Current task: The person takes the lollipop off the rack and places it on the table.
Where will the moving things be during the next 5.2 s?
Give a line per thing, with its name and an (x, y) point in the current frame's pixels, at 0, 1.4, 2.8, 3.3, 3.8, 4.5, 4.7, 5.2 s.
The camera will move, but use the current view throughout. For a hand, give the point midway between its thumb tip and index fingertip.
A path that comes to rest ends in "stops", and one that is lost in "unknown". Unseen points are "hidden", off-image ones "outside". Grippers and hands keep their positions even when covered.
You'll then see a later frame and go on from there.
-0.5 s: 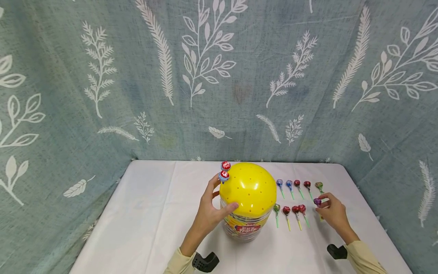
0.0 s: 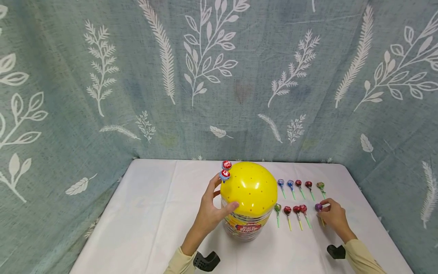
right hand: (311, 209) (304, 195) (272, 173) (254, 168) (237, 162) (216, 165) (214, 167) (216, 161)

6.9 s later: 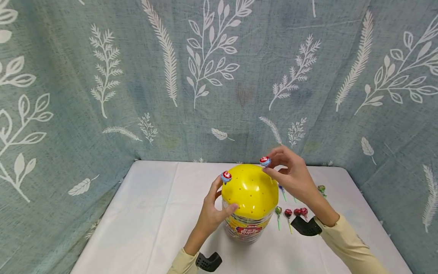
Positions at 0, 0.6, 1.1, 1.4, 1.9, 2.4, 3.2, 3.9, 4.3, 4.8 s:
light blue lollipop with red top: (265, 162) (276, 164) (291, 171) (300, 175) (311, 181) (318, 187) (328, 196) (327, 207) stops
right hand: (258, 164) (268, 167) (281, 173) (290, 177) (300, 182) (309, 188) (319, 199) (322, 211) (322, 210) (325, 208)

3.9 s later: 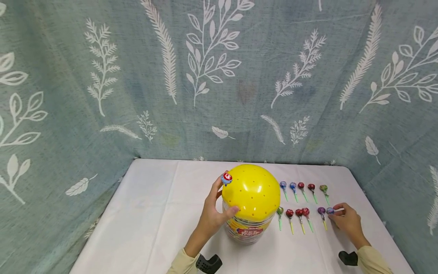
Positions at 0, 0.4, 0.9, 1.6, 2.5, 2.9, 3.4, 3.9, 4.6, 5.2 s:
light blue lollipop with red top: (227, 179) (227, 179) (227, 179) (227, 179) (227, 179) (227, 179) (227, 179) (227, 179) (227, 179) (233, 172)
right hand: (324, 212) (324, 210) (327, 209) (308, 192) (281, 181) (265, 175) (241, 174) (220, 179) (216, 180) (223, 173)

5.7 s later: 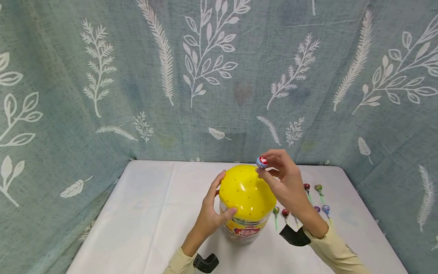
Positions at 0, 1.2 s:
light blue lollipop with red top: (261, 163) (329, 186)
right hand: (251, 164) (318, 184)

